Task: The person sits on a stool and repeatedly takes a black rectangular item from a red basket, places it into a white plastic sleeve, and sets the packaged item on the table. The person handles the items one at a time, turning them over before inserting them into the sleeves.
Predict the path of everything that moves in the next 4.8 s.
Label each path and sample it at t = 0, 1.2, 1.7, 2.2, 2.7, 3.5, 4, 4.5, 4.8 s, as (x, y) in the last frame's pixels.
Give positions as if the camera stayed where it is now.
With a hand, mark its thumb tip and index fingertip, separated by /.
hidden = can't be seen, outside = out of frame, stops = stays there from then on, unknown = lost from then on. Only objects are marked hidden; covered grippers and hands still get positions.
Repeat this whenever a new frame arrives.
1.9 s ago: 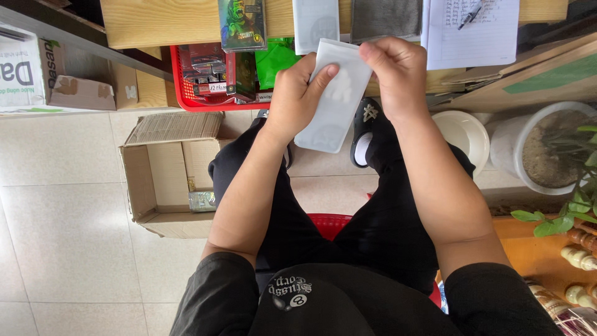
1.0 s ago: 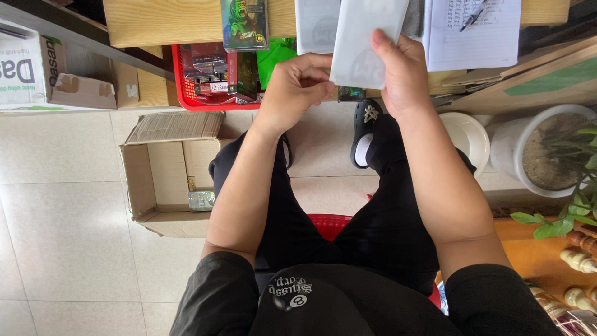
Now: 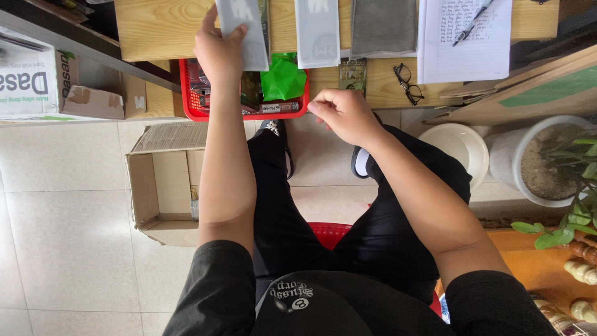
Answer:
white plastic sleeve: (242, 26) (247, 10) (247, 21) stops
white plastic sleeve: (317, 25) (317, 25) (318, 25) (346, 50) (306, 99) (317, 103) (302, 92) (301, 84) (304, 91)
black glass screen protector: hidden hidden hidden hidden hidden (320, 45) (297, 29) (291, 18) (294, 16)
left hand: (243, 31)/(221, 7) (282, 28)/(258, 21) (315, 62)/(318, 75) (339, 96)/(336, 97) (268, 71)/(343, 65) (280, 83)/(359, 90) (260, 71)/(341, 76) (265, 67)/(330, 65) (267, 71)/(337, 80)
right hand: (312, 109)/(316, 120) (319, 104)/(321, 98) (340, 89)/(340, 88) (336, 72)/(336, 82) (312, 128)/(308, 142) (317, 149)/(320, 140) (314, 144)/(311, 135) (316, 134)/(326, 132) (330, 130)/(335, 126)

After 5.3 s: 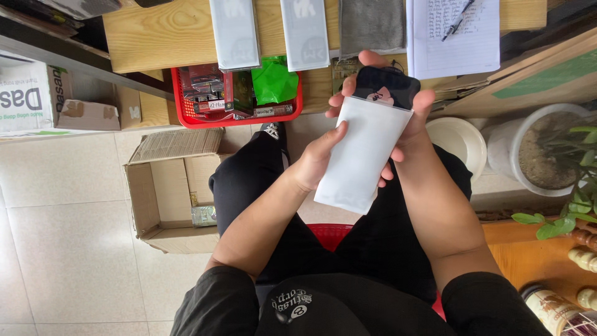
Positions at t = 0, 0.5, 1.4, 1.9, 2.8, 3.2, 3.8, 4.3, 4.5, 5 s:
white plastic sleeve: (362, 155) (364, 161) (338, 186) (320, 179) (279, 162) (263, 141) (308, 180) (257, 67) (289, 168) (317, 90)
black glass screen protector: (385, 91) (392, 91) (349, 119) (327, 117) (281, 93) (280, 93) (327, 121) (291, 97) (302, 101) (332, 125)
left hand: (343, 127)/(388, 154) (357, 148)/(402, 152) (320, 108)/(377, 119) (300, 104)/(353, 97) (248, 80)/(284, 68) (245, 79)/(296, 66) (309, 104)/(341, 109) (255, 80)/(309, 71) (269, 82)/(310, 75) (319, 103)/(353, 114)
right hand: (432, 103)/(365, 60) (448, 70)/(387, 37) (389, 72)/(344, 57) (382, 111)/(357, 54) (304, 183)/(274, 149) (301, 192)/(270, 164) (365, 116)/(344, 69) (297, 198)/(268, 164) (305, 176)/(279, 141) (357, 123)/(343, 71)

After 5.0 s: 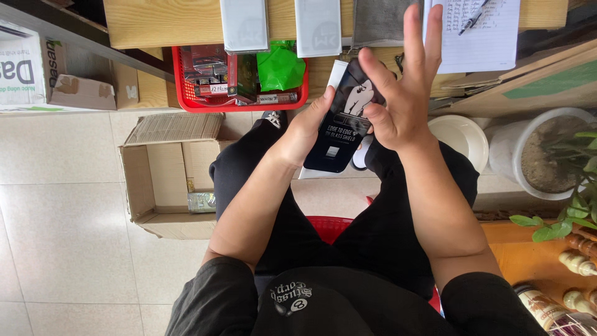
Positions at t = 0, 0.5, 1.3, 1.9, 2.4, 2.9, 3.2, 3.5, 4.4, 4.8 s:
white plastic sleeve: (333, 78) (287, 153) (333, 79) (309, 72) (322, 86) (337, 118) (316, 97) (292, 127) (296, 128) (291, 126)
black glass screen protector: (346, 117) (300, 77) (350, 113) (339, 106) (345, 116) (311, 86) (288, 69) (275, 65) (273, 69) (282, 69)
left hand: (334, 92)/(368, 106) (262, 58)/(322, 55) (334, 96)/(367, 88) (309, 83)/(364, 88) (326, 86)/(373, 88) (287, 64)/(328, 60) (259, 54)/(303, 37) (238, 52)/(282, 21) (222, 57)/(248, 23) (235, 58)/(251, 26)
right hand: (374, 115)/(364, 59) (303, 184)/(275, 146) (368, 118)/(356, 61) (393, 99)/(386, 46) (397, 117)/(386, 53) (353, 155)/(333, 96) (339, 171)/(313, 120) (335, 173)/(309, 123) (343, 157)/(329, 107) (338, 163)/(324, 113)

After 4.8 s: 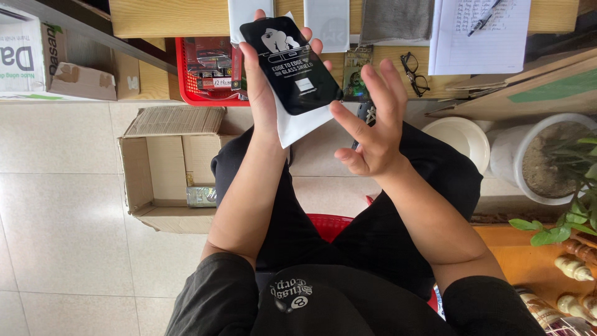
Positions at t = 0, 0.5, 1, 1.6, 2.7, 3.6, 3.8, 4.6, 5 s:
white plastic sleeve: (298, 122) (299, 108) (322, 106) (349, 107) (331, 98) stops
black glass screen protector: (290, 64) (307, 72) (339, 97) (363, 120) (388, 111) (383, 110) stops
left hand: (243, 51)/(260, 19) (276, 51)/(272, 17) (329, 86)/(334, 27) (376, 135)/(375, 62) (353, 87)/(337, 39) (350, 81)/(342, 55) (350, 81)/(340, 57) (349, 78)/(344, 59) (351, 78)/(348, 64)
right hand: (345, 162)/(332, 111) (337, 175)/(312, 130) (356, 150)/(329, 110) (403, 108)/(379, 57) (440, 75)/(385, 43) (429, 83)/(387, 48) (422, 87)/(386, 50) (431, 63)/(382, 41) (430, 66)/(382, 41)

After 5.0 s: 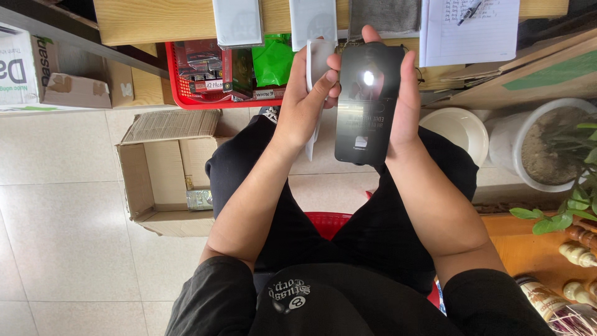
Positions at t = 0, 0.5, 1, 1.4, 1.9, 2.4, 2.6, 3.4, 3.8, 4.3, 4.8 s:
white plastic sleeve: (315, 96) (319, 96) (319, 77) (328, 79) (324, 157) (325, 159) (327, 160) (349, 77) (339, 75) (332, 80) (334, 82)
black glass screen protector: (368, 104) (371, 107) (376, 88) (346, 82) (339, 90) (341, 94) (339, 90) (382, 51) (413, 78) (390, 89) (380, 91)
left hand: (335, 75)/(332, 61) (337, 78)/(333, 51) (342, 88)/(325, 39) (339, 93)/(350, 55) (304, 84)/(367, 91) (306, 87)/(365, 92) (306, 80)/(365, 86) (350, 93)/(363, 58) (338, 82)/(341, 79) (332, 83)/(338, 71) (334, 86)/(339, 74)
right hand: (413, 59)/(364, 35) (419, 70)/(367, 41) (411, 67)/(392, 24) (385, 76)/(377, 26) (383, 91)/(384, 49) (384, 99)/(388, 60) (382, 89)/(384, 49) (368, 68)/(391, 23) (462, 61)/(454, 7) (418, 90)/(436, 7) (400, 85)/(415, 11)

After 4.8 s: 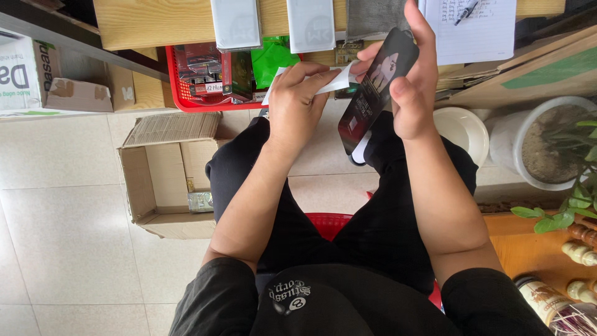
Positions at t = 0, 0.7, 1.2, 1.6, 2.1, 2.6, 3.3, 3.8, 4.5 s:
white plastic sleeve: (332, 83) (338, 86) (331, 114) (332, 86) (331, 92) (330, 96) (349, 129) (349, 127) (338, 116)
black glass screen protector: (377, 91) (445, 70) (422, 69) (430, 51) (420, 51) (411, 53) (401, 53) (373, 62) hidden
left hand: (332, 87)/(337, 75) (328, 92)/(333, 73) (331, 81)/(326, 90) (333, 87)/(334, 87) (335, 89)/(336, 89) (343, 93)/(345, 89) (359, 102)/(364, 102) (354, 96)/(359, 95) (331, 79)/(335, 81)
right hand: (396, 85)/(411, 12) (507, 36)/(433, 26) (474, 52)/(415, 19) (471, 49)/(496, 8) (466, 36)/(470, 13) (452, 32)/(467, 12) (485, 25)/outside (444, 37)/(383, 22) (359, 90)/(340, 69)

